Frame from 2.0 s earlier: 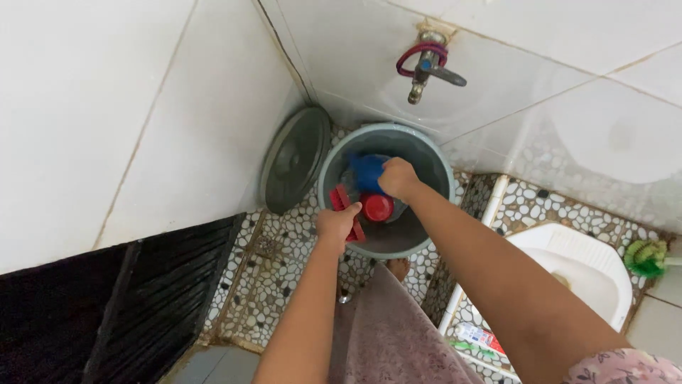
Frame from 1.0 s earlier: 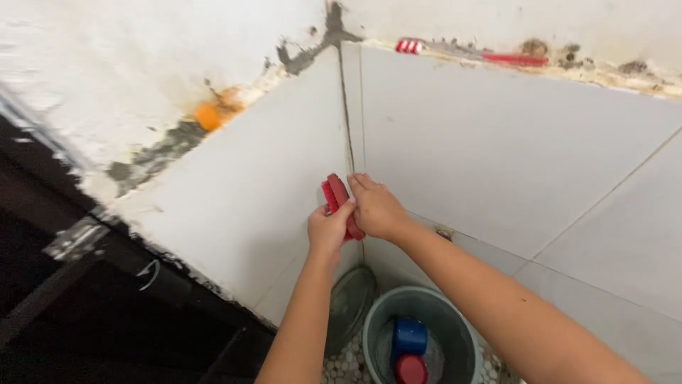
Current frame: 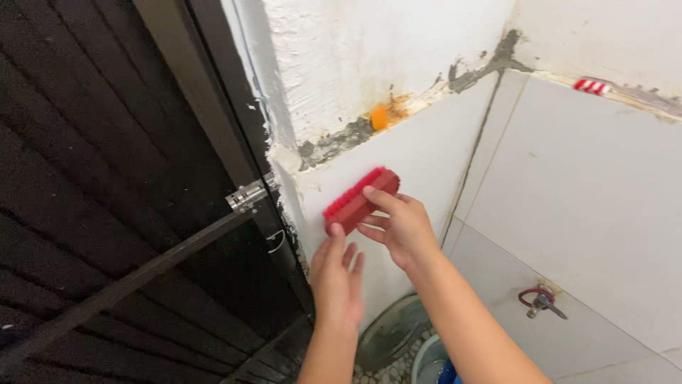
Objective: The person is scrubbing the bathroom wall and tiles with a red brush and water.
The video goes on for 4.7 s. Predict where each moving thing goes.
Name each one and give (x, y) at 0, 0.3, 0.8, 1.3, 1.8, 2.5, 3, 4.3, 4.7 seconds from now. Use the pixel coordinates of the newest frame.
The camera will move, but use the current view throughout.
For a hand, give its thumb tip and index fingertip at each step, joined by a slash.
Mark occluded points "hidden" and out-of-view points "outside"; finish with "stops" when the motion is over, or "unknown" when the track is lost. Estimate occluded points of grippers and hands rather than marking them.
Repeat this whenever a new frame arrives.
red scrub brush: (361, 201) (378, 227) (345, 256) (350, 229) (372, 177) (386, 252) (434, 178) (377, 303) (350, 246)
left hand: (335, 231)/(341, 227) (351, 242)/(358, 238) (331, 260)/(332, 257) (332, 241)/(337, 239) (348, 182)/(350, 180) (373, 255)/(371, 261) (423, 196)/(419, 196) (360, 313)/(364, 312) (326, 267)/(326, 267)
right hand: (369, 192)/(367, 193) (387, 220)/(382, 221) (350, 247)/(351, 247) (357, 221)/(358, 222) (381, 169)/(382, 179) (391, 245)/(390, 250) (449, 169)/(441, 175) (380, 292)/(382, 301) (365, 237)/(363, 239)

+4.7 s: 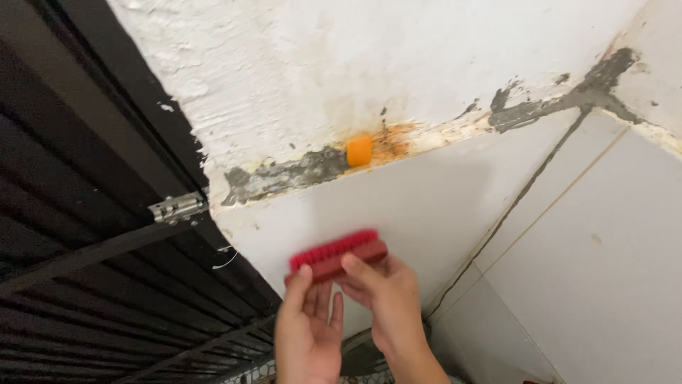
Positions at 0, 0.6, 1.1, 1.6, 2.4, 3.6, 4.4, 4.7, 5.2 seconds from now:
red scrub brush: (336, 257) (329, 318) (303, 224) (335, 306) (346, 305) (399, 298) (402, 298) (408, 290) (394, 299)
left hand: (302, 273)/(304, 271) (310, 322)/(312, 325) (265, 233)/(267, 226) (311, 319)/(315, 313) (333, 313)/(332, 312) (389, 304)/(388, 303) (396, 305)/(393, 304) (395, 300)/(395, 300) (381, 310)/(380, 310)
right hand: (352, 256)/(353, 254) (335, 312)/(336, 316) (314, 220)/(316, 218) (342, 307)/(348, 306) (353, 303)/(353, 304) (404, 295)/(403, 298) (410, 296)/(411, 297) (415, 289)/(417, 287) (401, 298)/(403, 296)

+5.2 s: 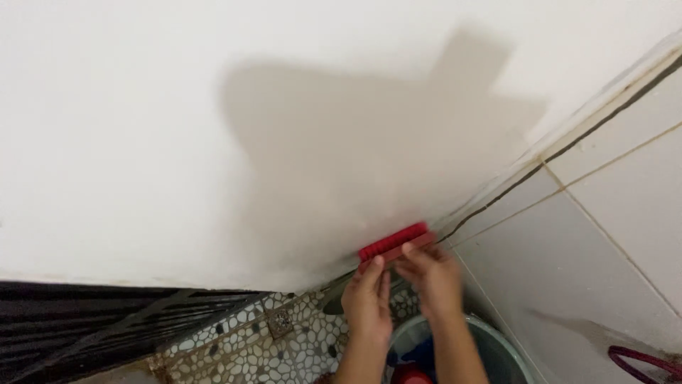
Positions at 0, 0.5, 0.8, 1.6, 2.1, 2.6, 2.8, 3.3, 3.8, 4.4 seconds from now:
red scrub brush: (395, 245) (367, 243) (336, 240) (321, 273) (405, 114) (422, 152) (392, 200) (499, 128) (485, 165) outside
left hand: (375, 260)/(371, 261) (334, 261)/(337, 256) (302, 258)/(297, 245) (294, 276)/(294, 280) (299, 132)/(308, 135) (350, 167)/(348, 170) (353, 196)/(349, 197) (459, 125)/(452, 132) (456, 151)/(451, 156) outside/(666, 3)
right hand: (408, 244)/(409, 243) (380, 242)/(388, 246) (349, 242)/(363, 229) (330, 271)/(331, 274) (487, 73)/(420, 103) (503, 138)/(444, 153) (428, 195)/(402, 204) (562, 112)/(517, 139) (535, 153)/(500, 166) outside

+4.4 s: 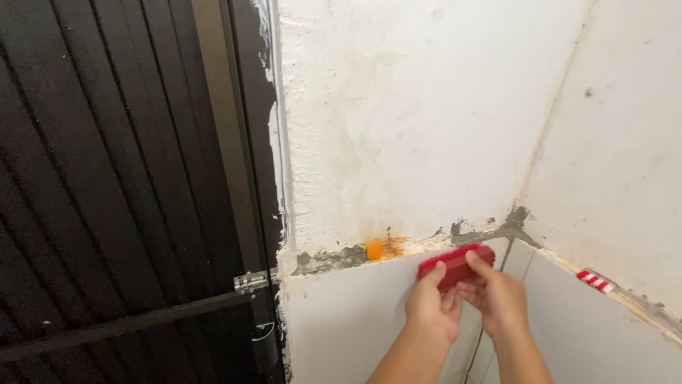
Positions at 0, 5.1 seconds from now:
red scrub brush: (455, 266) (446, 358)
left hand: (440, 265)/(439, 268) (435, 340)/(440, 332)
right hand: (472, 257)/(468, 268) (464, 359)/(473, 364)

